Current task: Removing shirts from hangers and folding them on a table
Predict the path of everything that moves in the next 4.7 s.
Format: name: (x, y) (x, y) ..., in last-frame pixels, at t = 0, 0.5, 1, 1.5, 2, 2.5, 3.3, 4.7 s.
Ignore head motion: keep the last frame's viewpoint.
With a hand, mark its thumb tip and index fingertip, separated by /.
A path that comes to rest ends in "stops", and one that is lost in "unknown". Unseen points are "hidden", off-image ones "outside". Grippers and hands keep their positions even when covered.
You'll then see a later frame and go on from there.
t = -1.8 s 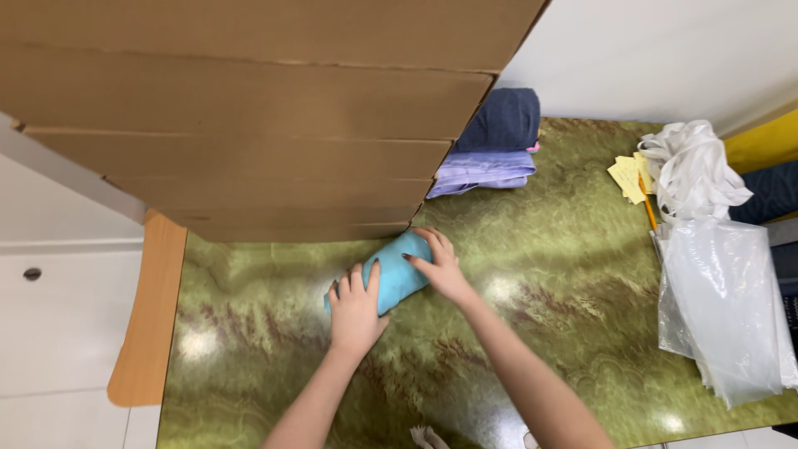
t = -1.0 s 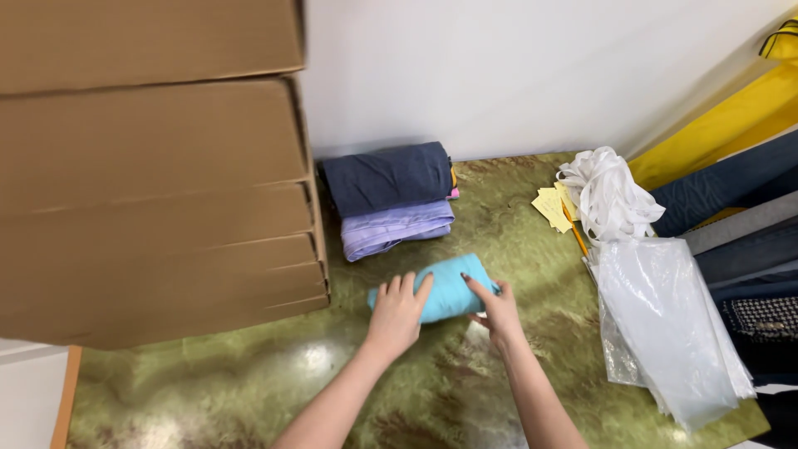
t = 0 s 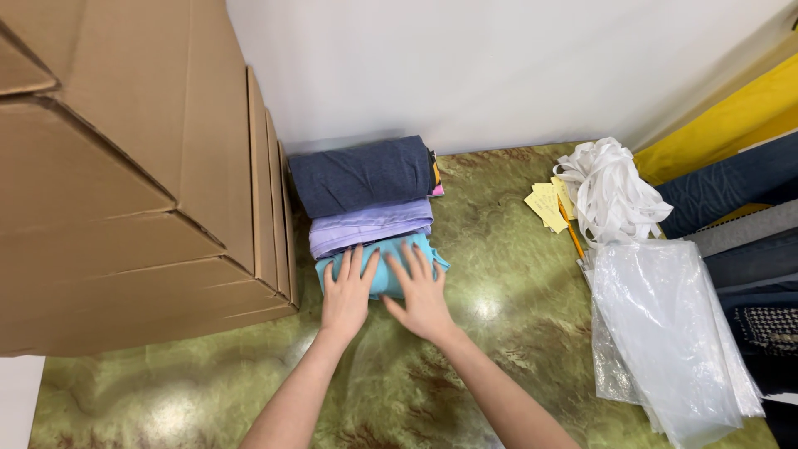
rolled turquoise shirt: (384, 266) (474, 267) (496, 243) (499, 158) (487, 166) (487, 166) (487, 166) hidden
left hand: (357, 286)/(376, 253) (464, 305)/(458, 258) (425, 292)/(404, 265) (423, 289)/(405, 261) (425, 291)/(408, 262) (425, 311)/(405, 284) outside outside
right hand: (384, 297)/(387, 254) (490, 290)/(487, 252) (482, 256)/(476, 218) (490, 172)/(483, 134) (465, 207)/(482, 163) (462, 325)/(473, 291) outside unknown

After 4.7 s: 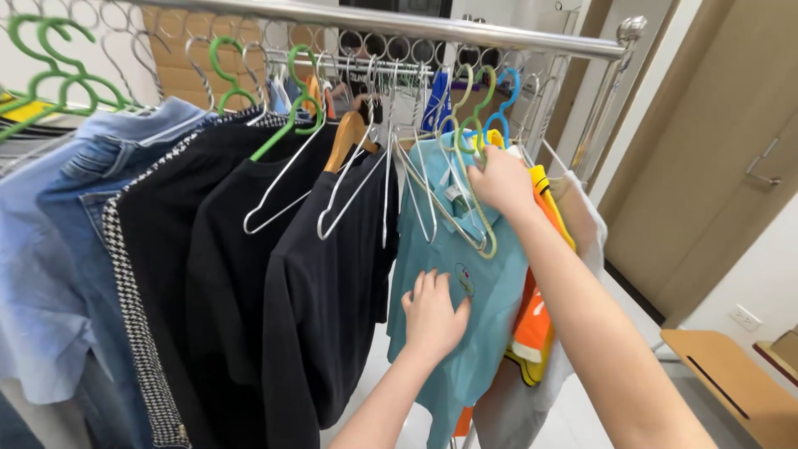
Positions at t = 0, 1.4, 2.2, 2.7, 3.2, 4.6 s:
turquoise polo shirt: (464, 281) outside outside outside outside outside
green plastic hanger: (474, 147) (526, 337) outside outside outside (551, 386)
left hand: (467, 298)/(449, 278) (464, 344)/(435, 314) outside outside outside (432, 435)/outside
right hand: (466, 170)/(482, 154) (548, 361)/(553, 379) outside outside outside (568, 363)/(600, 413)

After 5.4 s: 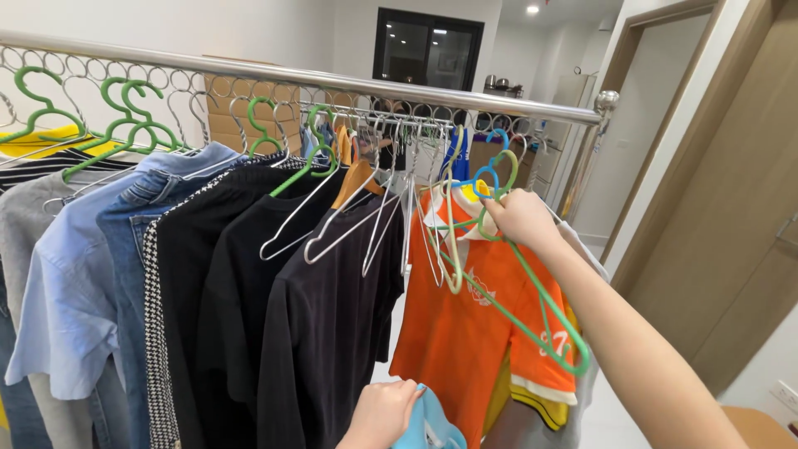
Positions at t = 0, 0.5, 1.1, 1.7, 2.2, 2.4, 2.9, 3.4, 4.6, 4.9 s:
turquoise polo shirt: (428, 430) (422, 409) outside outside outside outside hidden hidden hidden hidden
green plastic hanger: (501, 237) (492, 204) (485, 233) (485, 233) hidden hidden hidden hidden hidden hidden
left hand: (421, 388)/(403, 403) (418, 384)/(401, 400) (391, 377)/(383, 389) outside outside unknown
right hand: (484, 199)/(511, 227) (477, 155)/(497, 174) (482, 169)/(508, 179) outside outside outside unknown

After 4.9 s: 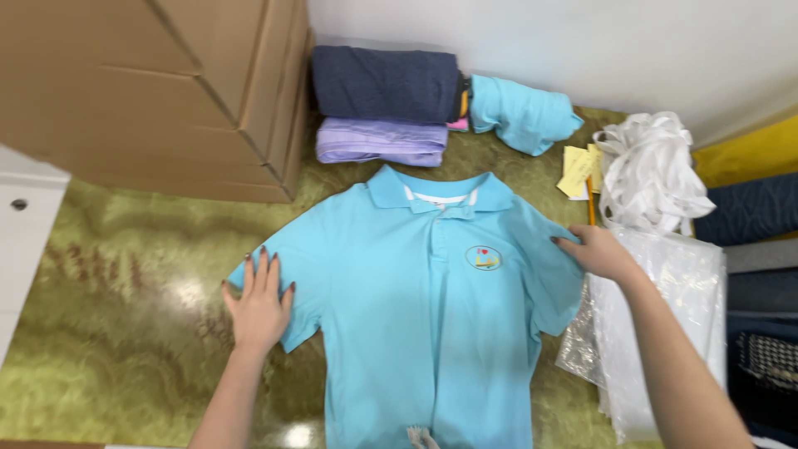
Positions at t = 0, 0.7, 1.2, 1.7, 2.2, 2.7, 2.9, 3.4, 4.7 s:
turquoise polo shirt: (426, 312) (359, 330) (363, 330) (355, 329) (362, 318) (487, 282) (514, 288) (507, 306) (417, 305)
left hand: (291, 286)/(276, 260) (250, 273)/(262, 260) (272, 274)/(260, 270) (273, 265)/(240, 255) (273, 278)/(269, 271) (472, 153)/(477, 136) (527, 156)/(533, 119) (427, 352)/(400, 349) (264, 326)/(255, 315)
right hand: (557, 244)/(563, 246) (244, 258)/(246, 247) (312, 312)/(336, 305) (302, 290)/(305, 271) (393, 224)/(407, 218) (611, 202)/(624, 198) (612, 194)/(662, 190) (534, 386)/(549, 379) (334, 336)/(340, 343)

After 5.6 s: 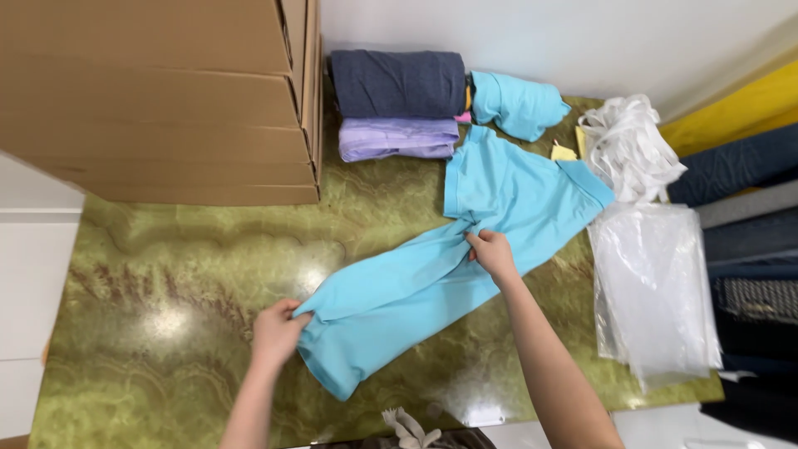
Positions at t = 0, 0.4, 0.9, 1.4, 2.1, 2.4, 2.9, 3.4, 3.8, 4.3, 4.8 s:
turquoise polo shirt: (446, 264) (455, 258) (459, 251) (465, 244) (394, 281) (394, 278) (404, 279) (409, 270) (402, 270) (383, 285) (379, 287)
left hand: (309, 317)/(305, 306) (322, 303)/(294, 285) (347, 297)/(328, 300) (335, 291)/(331, 291) (368, 275)/(350, 243) (382, 276)/(367, 243) (432, 202)/(413, 178) (464, 203)/(433, 183) (463, 198)/(460, 187) (495, 313)/(490, 296) (471, 281)/(491, 274)
right hand: (468, 235)/(470, 252) (526, 226)/(528, 227) (572, 208)/(584, 226) (589, 197)/(593, 210) (547, 278)/(590, 289) (541, 278)/(572, 285) (542, 281)/(554, 288) (541, 282)/(552, 290) (540, 285)/(551, 294) (552, 280)/(556, 282) (520, 278)/(527, 260)

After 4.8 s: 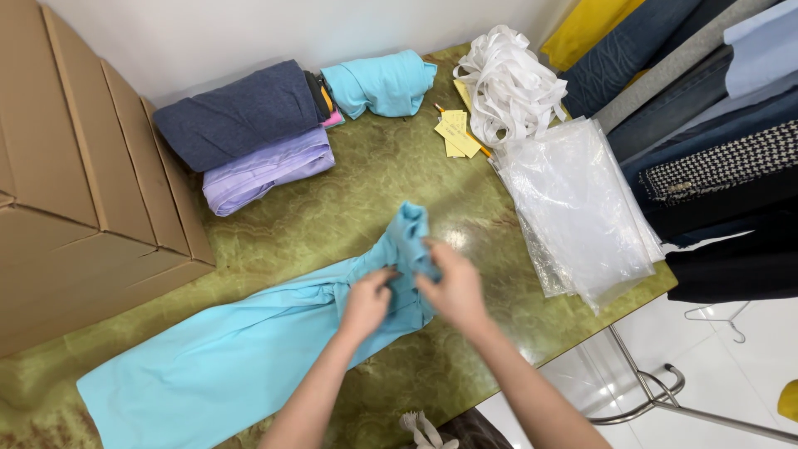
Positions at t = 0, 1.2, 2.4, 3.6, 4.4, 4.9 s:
turquoise polo shirt: (281, 343) (343, 320) (368, 309) (377, 285) (382, 277) (377, 255)
left hand: (383, 289)/(401, 273) (397, 220)/(393, 219) (380, 223)/(391, 211) (370, 235)/(377, 223) (363, 275)/(373, 213) (354, 242)/(359, 227)
right hand: (417, 274)/(418, 253) (434, 260)/(442, 246) (421, 256)/(430, 223) (401, 262)/(413, 224) (397, 268)/(400, 221) (403, 261)/(397, 227)

